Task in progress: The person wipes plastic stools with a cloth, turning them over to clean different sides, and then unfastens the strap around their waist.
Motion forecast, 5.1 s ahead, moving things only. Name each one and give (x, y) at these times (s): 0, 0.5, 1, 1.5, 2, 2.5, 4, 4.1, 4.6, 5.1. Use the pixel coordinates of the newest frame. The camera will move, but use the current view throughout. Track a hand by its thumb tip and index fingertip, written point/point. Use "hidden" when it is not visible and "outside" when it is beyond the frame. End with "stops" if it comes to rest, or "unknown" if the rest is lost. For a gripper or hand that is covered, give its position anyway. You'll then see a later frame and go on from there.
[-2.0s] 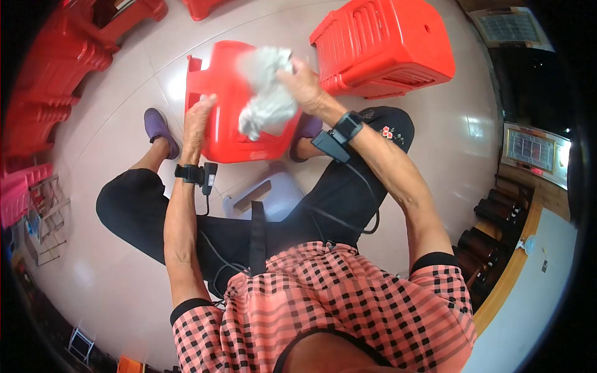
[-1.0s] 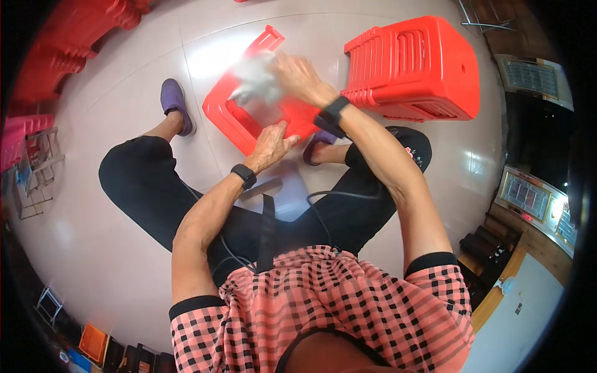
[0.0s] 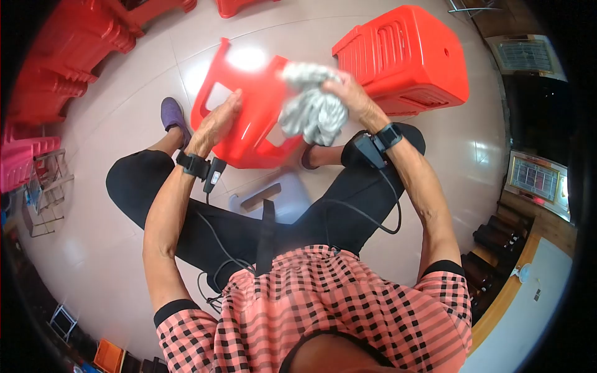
white striped cloth: (313, 104) (243, 55) (284, 98) (351, 30) (250, 117) (281, 116) (245, 83) (264, 102) (286, 119) (311, 95)
red plastic stool: (250, 110) (217, 112) (234, 101) (254, 96) (221, 92) (227, 105) (253, 120) (251, 118) (253, 115) (259, 104)
left hand: (235, 92)/(247, 101) (213, 78)/(244, 84) (205, 78)/(239, 91) (219, 74)/(245, 90) (208, 74)/(241, 82) (272, 116)/(277, 106) (275, 155)/(272, 145) (275, 152)/(271, 148) (227, 84)/(226, 87) (236, 86)/(247, 95)
right hand: (322, 85)/(309, 75) (246, 80)/(241, 71) (284, 121)/(281, 114) (373, 14)/(375, 10) (263, 155)/(257, 141) (301, 93)/(288, 97) (259, 73)/(256, 70) (280, 93)/(277, 90) (306, 119)/(308, 103) (330, 89)/(333, 84)

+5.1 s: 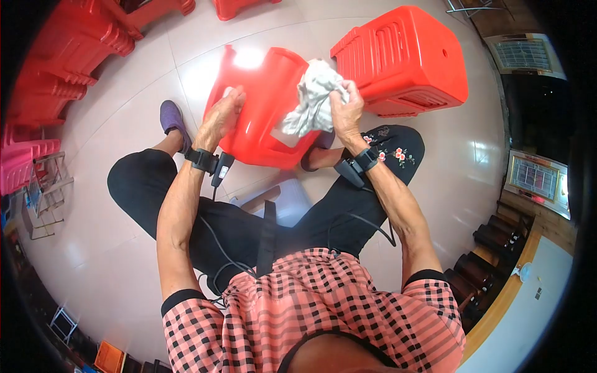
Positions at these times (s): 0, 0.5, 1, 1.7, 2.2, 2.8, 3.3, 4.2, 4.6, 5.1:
white striped cloth: (314, 98) (273, 61) (274, 167) (262, 101) (235, 102) (256, 75) (314, 185) (296, 155) (279, 150) (379, 167)
red plastic stool: (261, 107) (244, 103) (245, 99) (255, 117) (257, 121) (268, 114) (252, 89) (247, 83) (243, 63) outside
left hand: (238, 89)/(249, 98) (218, 76)/(251, 79) (264, 105)/(271, 106) (288, 138)/(287, 138) (292, 141)/(292, 136) (291, 138)/(284, 128) (237, 81)/(242, 84) (224, 71)/(231, 72) (139, 83)/(147, 78) (139, 75)/(159, 52)
right hand: (333, 92)/(336, 87) (253, 93)/(250, 80) (275, 163)/(266, 159) (283, 120)/(267, 104) (222, 90)/(221, 82) (276, 83)/(274, 75) (316, 176)/(311, 159) (291, 142)/(297, 121) (285, 143)/(296, 120) (380, 152)/(419, 102)

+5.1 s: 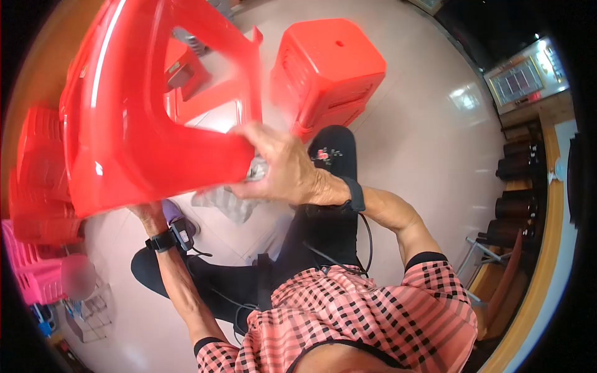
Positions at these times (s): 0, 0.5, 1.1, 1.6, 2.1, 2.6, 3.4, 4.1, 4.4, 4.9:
white striped cloth: (233, 194) (368, 172) (418, 92) (401, 73) (397, 50) (286, 138) (202, 174) (216, 164) (175, 117) (175, 100)
red plastic stool: (154, 107) (206, 44) (327, 24) (334, 38) (325, 59) (330, 60) stops
red plastic stool: (184, 70) (184, 70) (184, 70) (184, 70) (184, 70) (184, 70) (184, 70) (184, 70) (184, 70) (148, 89)
left hand: (123, 191)/(129, 171) (116, 119)/(134, 85) outside (320, 7)/(324, 19) (318, 27)/(318, 32) (290, 71)/(297, 58) outside/(256, 371) (163, 127)/(183, 130) (141, 157)/(153, 162) (136, 181)/(151, 189)
right hand: (231, 184)/(239, 136) (393, 116)/(414, 55) (443, 44)/(437, 27) (418, 33)/(409, 30) (414, 19)/(408, 17) (284, 71)/(272, 76) (190, 139)/(189, 145) (188, 118)/(191, 121) (169, 93)/(170, 94) (169, 83)/(171, 84)

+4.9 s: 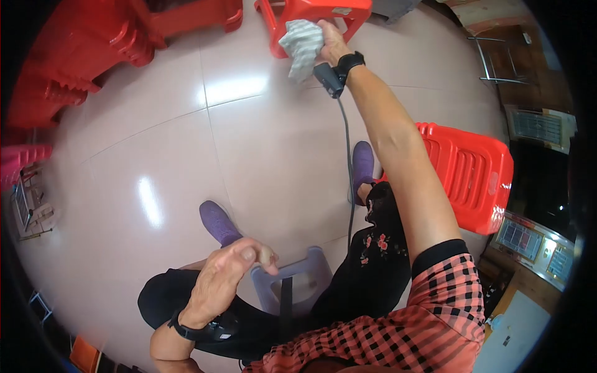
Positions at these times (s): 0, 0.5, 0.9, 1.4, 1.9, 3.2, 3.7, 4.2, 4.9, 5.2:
white striped cloth: (301, 47) (264, 84) (283, 213) (351, 282) (323, 189) (276, 229) (339, 141) (345, 150) (286, 233) (310, 201)
red plastic stool: (315, 17) (297, 33) (293, 137) (292, 196) (284, 206) (309, 186) (316, 200) (321, 194) (315, 188) (313, 169)
left hand: (251, 247)/(269, 262) (206, 234)/(226, 243) (221, 202)/(228, 191) (229, 170)/(217, 157) (238, 191)/(223, 176) (224, 178)/(224, 168) (298, 200)/(289, 177) (298, 200)/(290, 176) (281, 175)/(263, 154) (266, 171)/(248, 162)
right hand: (314, 21)/(312, 22) (276, 55)/(273, 58) (292, 192)/(288, 191) (366, 249)/(353, 249) (319, 210)/(338, 177) (298, 257)/(288, 245) (346, 151)/(349, 136) (335, 163)/(332, 166) (298, 217)/(288, 218) (321, 189)/(315, 190)

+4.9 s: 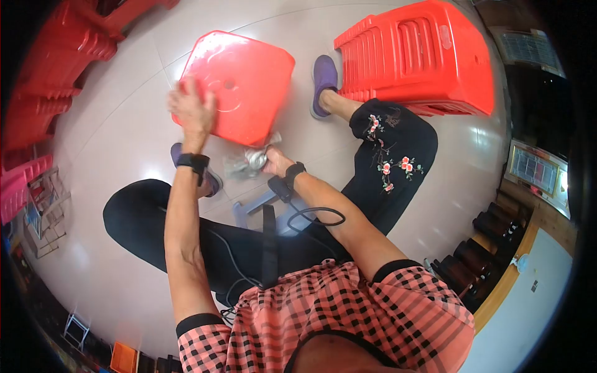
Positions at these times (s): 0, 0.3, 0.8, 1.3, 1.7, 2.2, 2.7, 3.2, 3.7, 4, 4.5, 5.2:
white striped cloth: (251, 159) (274, 125) (319, 57) (298, 55) (302, 60) (306, 66) (288, 140) (270, 153) (273, 142) (238, 106) (193, 144) (221, 148)
red plastic stool: (235, 89) (234, 75) (256, 92) (251, 85) (251, 88) (249, 90) (246, 92) (245, 91) (239, 97) (243, 117) (237, 104) (239, 99)
left hand: (209, 90)/(188, 76) (195, 90)/(183, 91) (247, 88)/(229, 66) (253, 98)/(234, 73) (251, 97)/(233, 73) unknown
right hand: (260, 141)/(249, 143) (281, 110)/(277, 114) (314, 57)/(313, 65) (295, 59)/(292, 72) (289, 106)/(292, 113) (291, 72)/(293, 73) (286, 134)/(286, 124) (278, 134)/(278, 135) (283, 132)/(280, 129) (229, 108)/(232, 100) (251, 115)/(249, 96) (254, 113)/(251, 94)

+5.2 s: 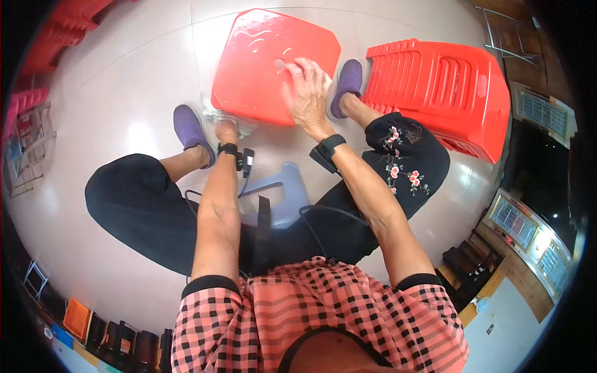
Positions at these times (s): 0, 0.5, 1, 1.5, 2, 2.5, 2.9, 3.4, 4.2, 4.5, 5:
white striped cloth: (227, 117) (271, 128) (242, 124) (286, 93) (263, 45) (232, 63) (313, 21) (231, 69) (318, 79) (322, 95) hidden
red plastic stool: (275, 68) (282, 68) (286, 71) (287, 66) (288, 70) (282, 63) (275, 64) (280, 63) (277, 63) (279, 72) (488, 11)
left hand: (232, 120)/(232, 121) (259, 121)/(261, 117) (225, 110)/(231, 106) (269, 82)/(275, 74) (232, 66)/(218, 55) (215, 77)/(221, 74) (210, 72)/(221, 71) (210, 75)/(218, 74) (215, 73)/(221, 73) (216, 72)/(220, 74) outside
right hand: (285, 87)/(290, 67) (288, 85)/(295, 66) (292, 83)/(299, 67) (304, 77)/(313, 61) (316, 55)/(325, 43) (241, 82)/(234, 65) (308, 22)/(319, 10) (233, 87)/(232, 73) (319, 88)/(312, 101) (315, 107)/(313, 120) unknown

